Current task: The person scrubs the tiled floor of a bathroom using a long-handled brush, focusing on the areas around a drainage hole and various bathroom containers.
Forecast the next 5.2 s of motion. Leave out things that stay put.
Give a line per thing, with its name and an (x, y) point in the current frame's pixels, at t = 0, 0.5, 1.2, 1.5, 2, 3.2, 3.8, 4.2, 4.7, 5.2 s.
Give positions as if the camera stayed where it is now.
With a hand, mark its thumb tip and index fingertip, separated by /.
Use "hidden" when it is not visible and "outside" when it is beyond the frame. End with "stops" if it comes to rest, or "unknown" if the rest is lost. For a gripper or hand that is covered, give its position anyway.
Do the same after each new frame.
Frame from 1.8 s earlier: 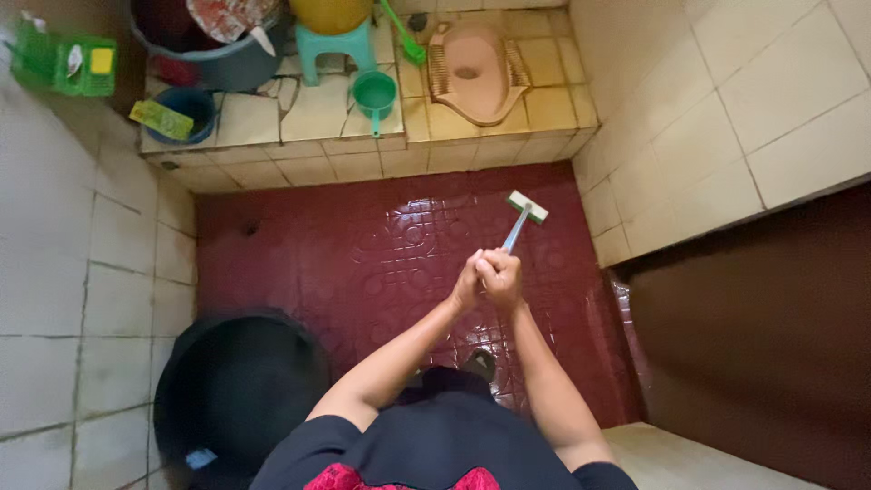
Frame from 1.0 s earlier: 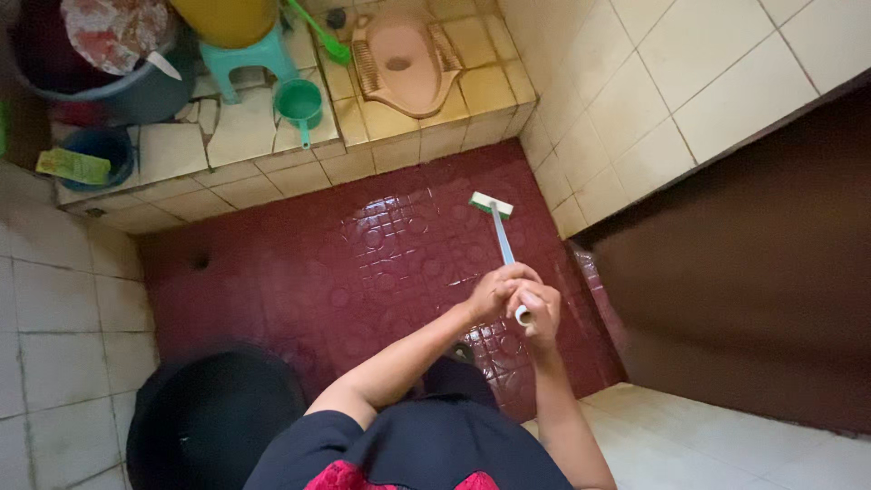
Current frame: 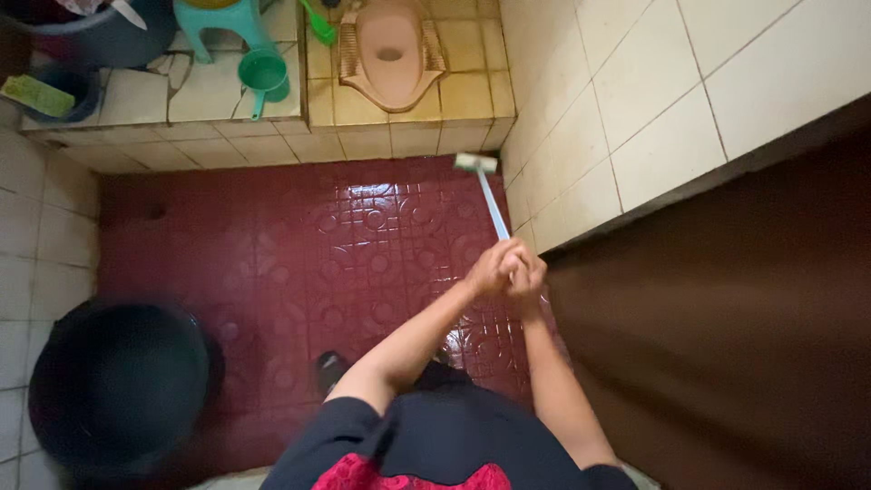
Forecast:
long-handled scrub brush: (493, 207) (506, 213) (479, 202) (512, 234) (511, 215) (466, 232) (391, 238) (346, 227) (294, 248) (250, 267)
left hand: (516, 262)/(524, 261) (546, 260)/(549, 255) (513, 252)/(518, 245) (559, 275)/(558, 279) (579, 252)/(577, 248) (521, 249)/(525, 254) (431, 244)/(448, 247) (385, 251)/(406, 235) (377, 269)/(369, 248) (318, 275)/(325, 260)
right hand: (511, 260)/(507, 267) (545, 262)/(537, 271) (511, 253)/(502, 258) (558, 278)/(552, 287) (574, 255)/(570, 262) (537, 260)/(525, 261) (452, 294)/(441, 249) (393, 265)/(387, 255) (348, 277)/(348, 272) (298, 283)/(292, 283)

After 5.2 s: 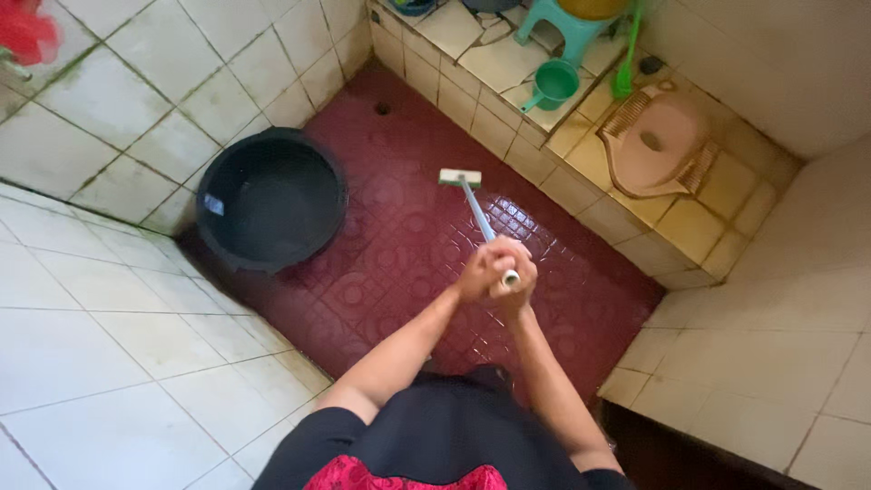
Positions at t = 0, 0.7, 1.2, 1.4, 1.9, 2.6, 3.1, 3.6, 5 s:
long-handled scrub brush: (478, 212) (474, 155) (479, 132) (466, 116) (434, 94) (382, 94) (358, 92) (336, 76) (382, 7)
left hand: (513, 262)/(523, 256) (498, 186)/(505, 172) (524, 180)/(521, 129) (510, 167)/(504, 125) (467, 127)/(474, 130) (449, 135)/(448, 121) (431, 152)/(429, 144) (414, 129)/(407, 117) (435, 60)/(430, 51)
right hand: (497, 254)/(491, 250) (495, 191)/(486, 195) (525, 169)/(510, 159) (508, 161)/(494, 158) (468, 118)/(452, 95) (431, 116)/(409, 100) (409, 130)/(391, 118) (393, 104)/(367, 93) (420, 19)/(402, 12)

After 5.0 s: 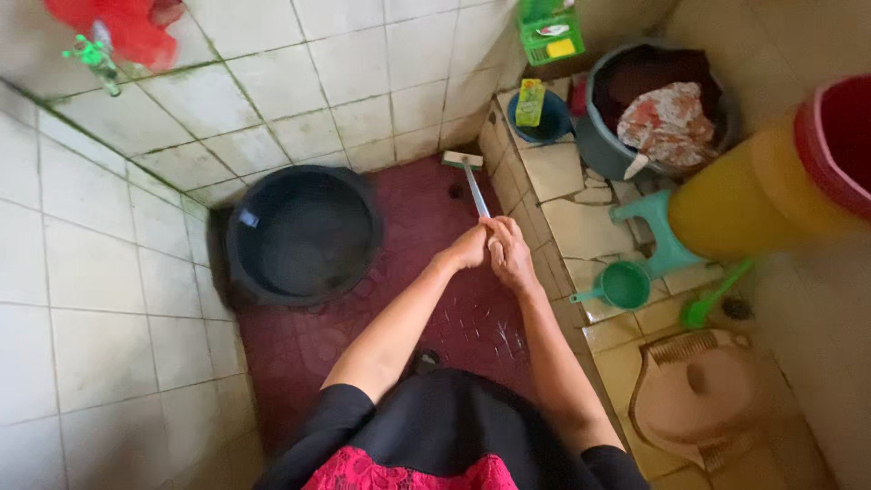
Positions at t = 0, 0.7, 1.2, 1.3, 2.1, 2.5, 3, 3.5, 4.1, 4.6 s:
long-handled scrub brush: (475, 189) (461, 189) (438, 188) (432, 182) (421, 195) (421, 211) (411, 229) (417, 263) (446, 260) (436, 252)
left hand: (500, 251)/(502, 237) (474, 258)/(487, 240) (434, 269)/(444, 257) (430, 265)/(439, 255) (404, 282)/(418, 268) (412, 304)/(428, 293) (403, 328)/(418, 320) (420, 368)/(435, 353) (441, 355)/(453, 342) (413, 325)/(426, 318)
right hand: (497, 241)/(485, 222) (470, 239)/(463, 217) (422, 242)/(421, 222) (416, 239)/(416, 219) (392, 256)/(395, 228) (403, 277)/(404, 249) (396, 307)/(396, 278) (407, 349)/(404, 320) (434, 339)/(428, 307) (397, 317)/(395, 285)

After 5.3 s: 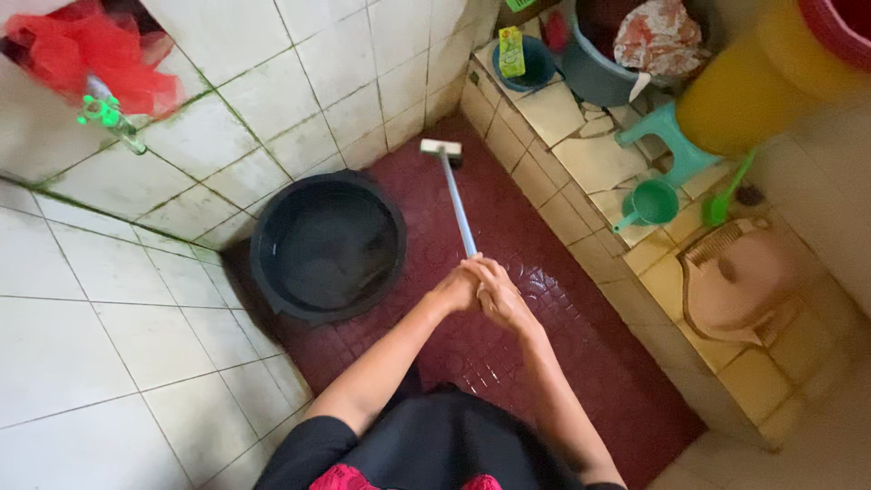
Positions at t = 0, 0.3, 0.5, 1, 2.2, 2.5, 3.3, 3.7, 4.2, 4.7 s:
long-handled scrub brush: (456, 203) (454, 181) (453, 187) (439, 183) (443, 266) (442, 255) (423, 264) (421, 241) (395, 234) (390, 244)
left hand: (482, 293)/(486, 283) (481, 276)/(486, 264) (479, 279)/(486, 266) (467, 275)/(473, 258) (498, 301)/(491, 293) (496, 305)/(493, 307) (461, 322)/(467, 284) (466, 291)/(471, 287) (451, 290)/(455, 287) (448, 294)/(449, 293)
right hand: (484, 289)/(466, 264) (474, 264)/(456, 236) (478, 266)/(460, 235) (466, 261)/(446, 225) (481, 303)/(487, 302) (480, 303)/(486, 301) (465, 298)/(453, 305) (470, 283)/(454, 290) (450, 284)/(435, 288) (446, 289)/(432, 294)

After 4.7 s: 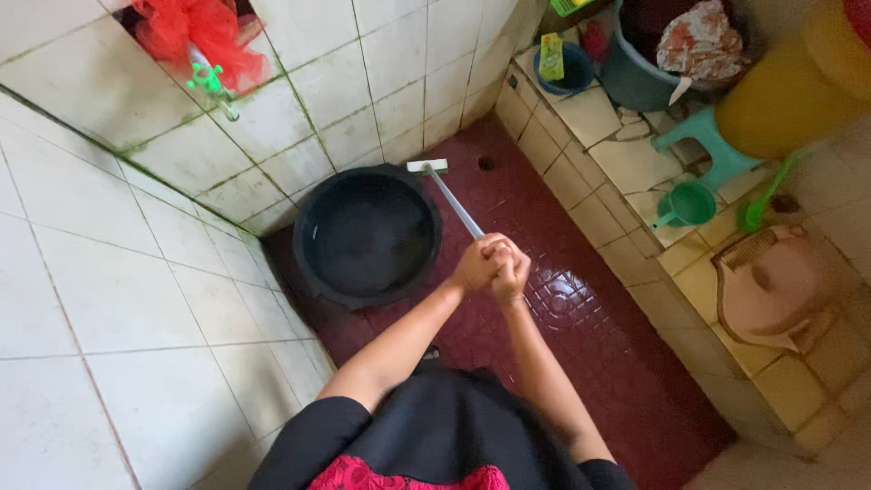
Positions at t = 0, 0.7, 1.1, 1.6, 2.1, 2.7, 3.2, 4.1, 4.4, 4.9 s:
long-handled scrub brush: (456, 206) (491, 253) (517, 286) (552, 320) (568, 327) (586, 293) (578, 251) (616, 257) (613, 309) (617, 340)
left hand: (511, 253)/(509, 256) (559, 302)/(558, 305) (583, 346)/(579, 355) (611, 384)/(608, 386) (622, 379)/(619, 385) (636, 344)/(633, 351) (610, 316)/(602, 325) (641, 327)/(632, 335) (661, 376)/(649, 383) (641, 419)/(640, 424)
right hand: (507, 250)/(492, 256) (555, 303)/(537, 310) (577, 347)/(559, 348) (606, 380)/(590, 384) (622, 380)/(600, 383) (634, 351)/(616, 340) (606, 321)/(588, 318) (641, 328)/(626, 315) (655, 378)/(634, 368) (632, 424)/(618, 412)

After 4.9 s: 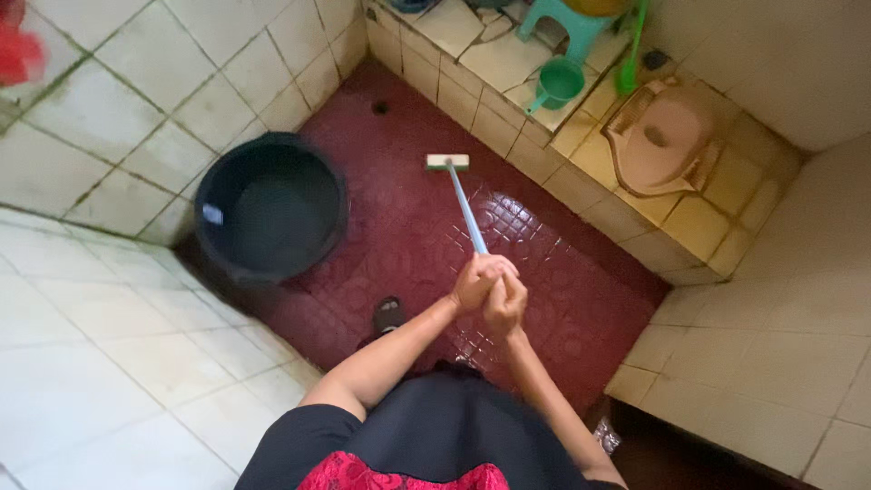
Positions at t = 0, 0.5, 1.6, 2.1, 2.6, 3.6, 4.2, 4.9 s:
long-handled scrub brush: (465, 208) (486, 244) (428, 224) (387, 198) (354, 181) (314, 174) (341, 185) (390, 181)
left hand: (500, 269)/(510, 277) (523, 290)/(525, 304) (481, 273)/(481, 270) (439, 246)/(439, 252) (408, 208)/(414, 219) (370, 183)/(386, 205) (391, 192)/(405, 216) (431, 204)/(440, 226)
right hand: (498, 278)/(485, 272) (521, 310)/(513, 301) (474, 284)/(462, 277) (430, 259)/(420, 256) (400, 222)/(386, 214) (371, 201)/(355, 193) (392, 213)/(378, 207) (425, 218)/(413, 213)

